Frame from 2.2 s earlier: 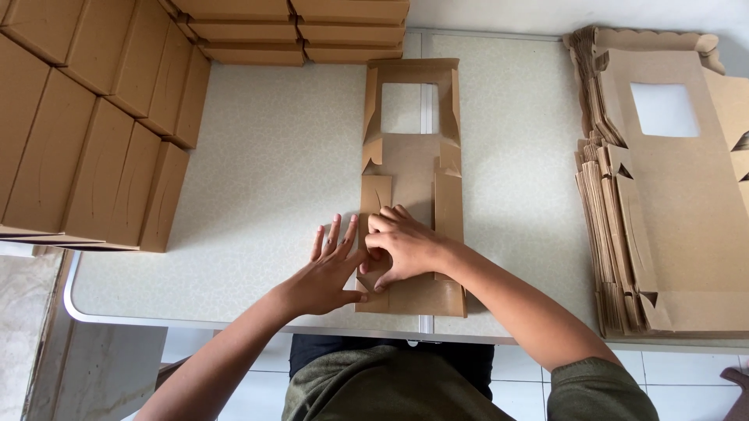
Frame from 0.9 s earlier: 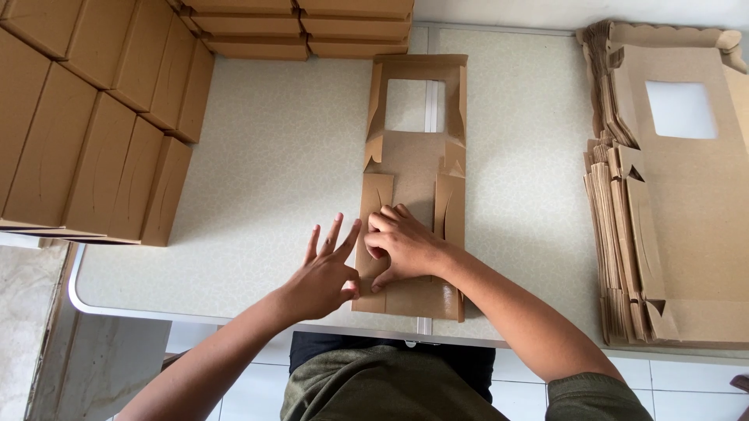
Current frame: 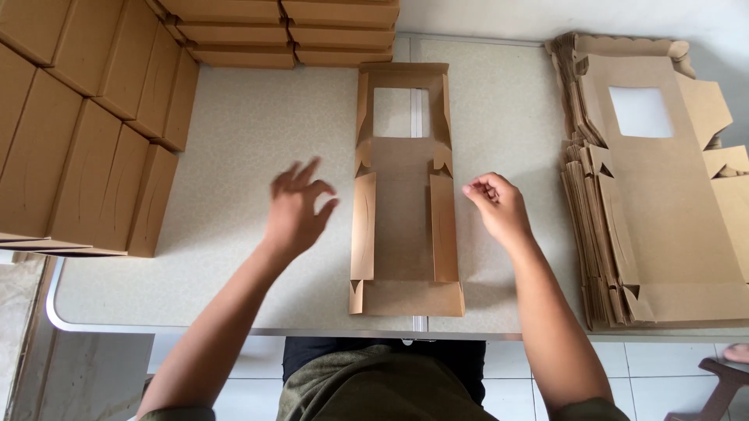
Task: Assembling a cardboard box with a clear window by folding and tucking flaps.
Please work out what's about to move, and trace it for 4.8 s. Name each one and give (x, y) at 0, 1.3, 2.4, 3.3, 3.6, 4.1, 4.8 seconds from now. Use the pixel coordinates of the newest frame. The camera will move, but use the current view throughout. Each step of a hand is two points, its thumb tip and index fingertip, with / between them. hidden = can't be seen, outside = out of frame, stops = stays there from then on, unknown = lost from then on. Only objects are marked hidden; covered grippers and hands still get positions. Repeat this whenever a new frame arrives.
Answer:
brown cardboard box with clear window: (404, 189) (403, 190) (403, 186) (404, 178) (408, 179) (410, 176) (411, 170)
left hand: (335, 202)/(332, 195) (442, 244)/(430, 240) (448, 248)/(438, 247) (401, 202)/(401, 202) (387, 217)/(380, 212) stops
right hand: (466, 189)/(470, 188) (453, 297)/(464, 300) (455, 264)/(459, 252) (466, 257)/(458, 261) (481, 248)/(474, 252) (364, 307)/(390, 274) (392, 268)/(389, 272)

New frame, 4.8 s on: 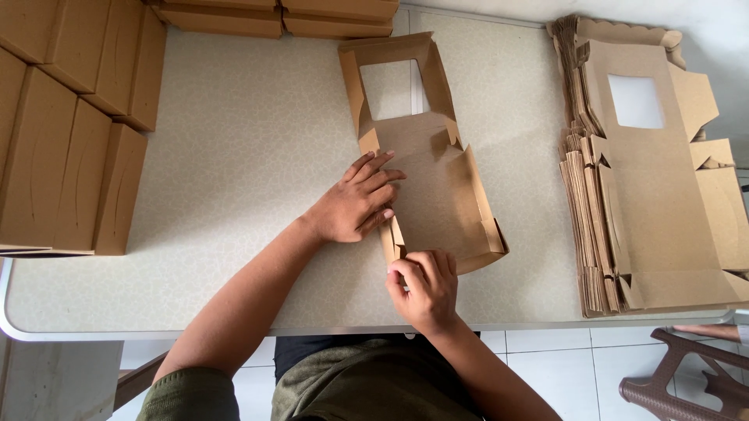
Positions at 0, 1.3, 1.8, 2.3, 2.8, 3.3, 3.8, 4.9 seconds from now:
brown cardboard box with clear window: (415, 158) (409, 162) (394, 165) (395, 164) (374, 168) (367, 164) (363, 164) (360, 165)
left hand: (396, 213)/(388, 204) (422, 310)/(449, 260) (397, 291)/(454, 259) (409, 303)/(462, 281) (411, 266)/(414, 258) (395, 240)/(409, 189) (396, 236)/(398, 176) (286, 140)/(290, 139)
right hand: (397, 263)/(395, 268) (473, 156)/(462, 133) (442, 171)/(434, 130) (459, 160)/(437, 131) (438, 161)/(421, 154) (418, 180)/(403, 176) (410, 193)/(403, 199) (421, 196)/(419, 207)

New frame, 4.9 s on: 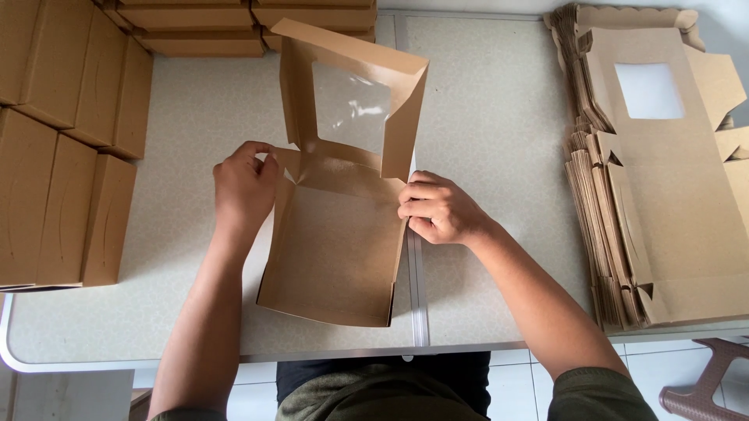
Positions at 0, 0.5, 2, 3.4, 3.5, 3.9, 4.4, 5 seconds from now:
brown cardboard box with clear window: (345, 181) (354, 175) (361, 152) (400, 134) (403, 138) (385, 160) (365, 175) (366, 176)
left hand: (268, 160)/(274, 158) (275, 156)/(292, 149) (318, 176)/(319, 181) (367, 198)/(367, 190) (365, 195)/(361, 193) (316, 182)/(320, 193) (301, 177)/(322, 178) (302, 173)/(326, 162)
right hand: (411, 210)/(410, 221) (420, 191)/(407, 202) (447, 169)/(438, 147) (399, 217)/(381, 202) (398, 215)/(380, 200) (478, 150)/(463, 141) (438, 188)/(438, 171) (432, 182)/(421, 175)

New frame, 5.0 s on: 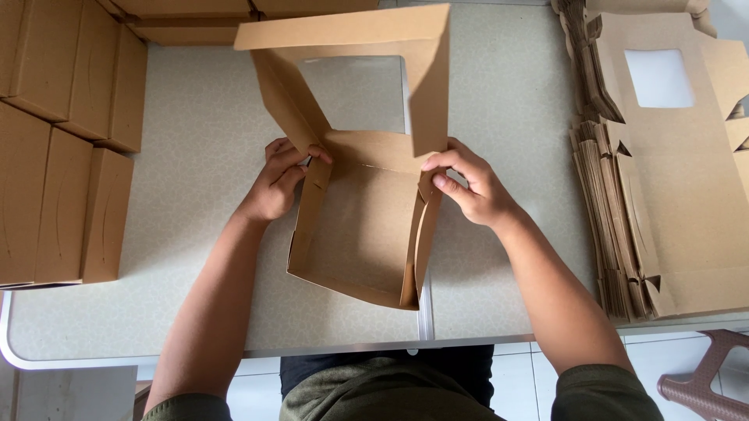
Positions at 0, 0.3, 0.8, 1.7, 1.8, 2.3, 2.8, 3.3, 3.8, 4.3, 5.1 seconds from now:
brown cardboard box with clear window: (369, 170) (363, 173) (353, 173) (342, 159) (341, 159) (344, 154) (349, 154) (338, 164) (321, 177) (324, 177) (321, 185)
left hand: (303, 167)/(327, 155) (298, 164)/(327, 146) (290, 152)/(312, 147) (377, 218)/(380, 212) (378, 220)/(380, 208) (375, 219)/(373, 224) (373, 217)/(383, 213) (380, 222)/(392, 212) (362, 205)/(368, 198) (384, 225)/(363, 229) (397, 222)/(376, 219)
right hand: (437, 175)/(425, 168) (429, 187)/(408, 197) (411, 203)/(402, 206) (391, 205)/(392, 204) (388, 207)/(388, 205) (396, 223)/(382, 215) (407, 207)/(392, 207) (394, 218)/(385, 224) (396, 233)/(393, 238) (414, 194)/(414, 185) (368, 252)/(389, 187)

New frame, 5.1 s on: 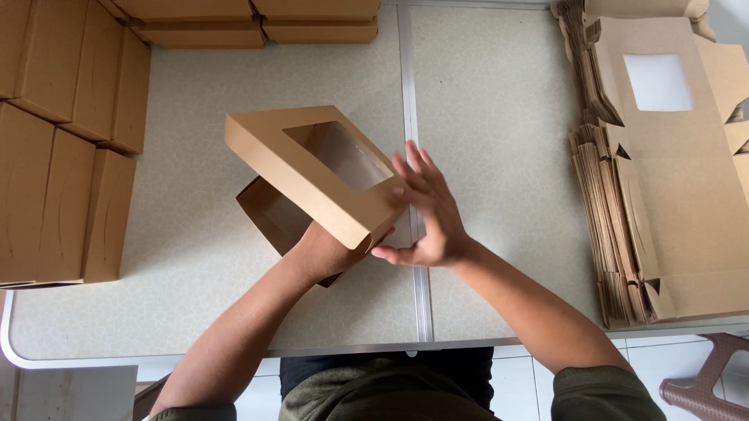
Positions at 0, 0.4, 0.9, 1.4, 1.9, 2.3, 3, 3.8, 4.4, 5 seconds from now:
brown cardboard box with clear window: (322, 185) (327, 171) (336, 170) (335, 170) (348, 176) (351, 152) (353, 146) (374, 134) (373, 133) (403, 139)
left hand: (397, 222)/(376, 220) (374, 220)/(364, 213) (291, 145)/(263, 107) (265, 141)/(283, 131) (289, 151)/(286, 118) (291, 138)/(283, 111) (294, 157)/(298, 147) (338, 173)/(351, 144) (341, 175)/(357, 178) (354, 180)/(360, 180)
right hand: (367, 251)/(389, 187) (396, 211)/(417, 164) (436, 172)/(440, 137) (427, 165)/(424, 135) (451, 146)/(455, 120) (416, 235)/(421, 191) (424, 240)/(431, 243) (489, 164)/(463, 158) (481, 167)/(456, 168) (469, 177)/(448, 181)

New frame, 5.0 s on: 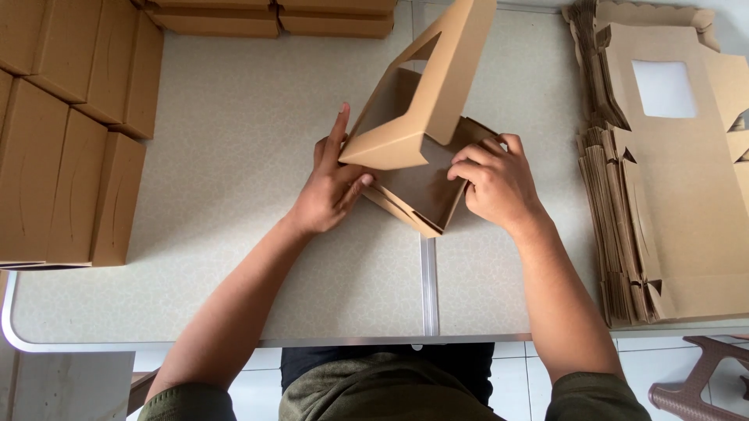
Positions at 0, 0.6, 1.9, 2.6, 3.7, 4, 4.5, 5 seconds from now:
brown cardboard box with clear window: (415, 134) (376, 135) (357, 161) (355, 162) (373, 172) (374, 181) (381, 174) (386, 171)
left hand: (367, 174)/(372, 174) (319, 174)/(338, 169) (310, 145)/(332, 135) (304, 146)/(321, 136) (317, 145)/(306, 122) (317, 140)/(302, 126) (333, 159)/(311, 118) (323, 168)/(321, 109)
right hand: (478, 175)/(457, 178) (468, 153)/(455, 135) (420, 190)/(402, 197) (411, 195)/(405, 200) (456, 180)/(494, 138) (446, 176)/(473, 130) (434, 168)/(461, 127) (441, 162)/(467, 122)

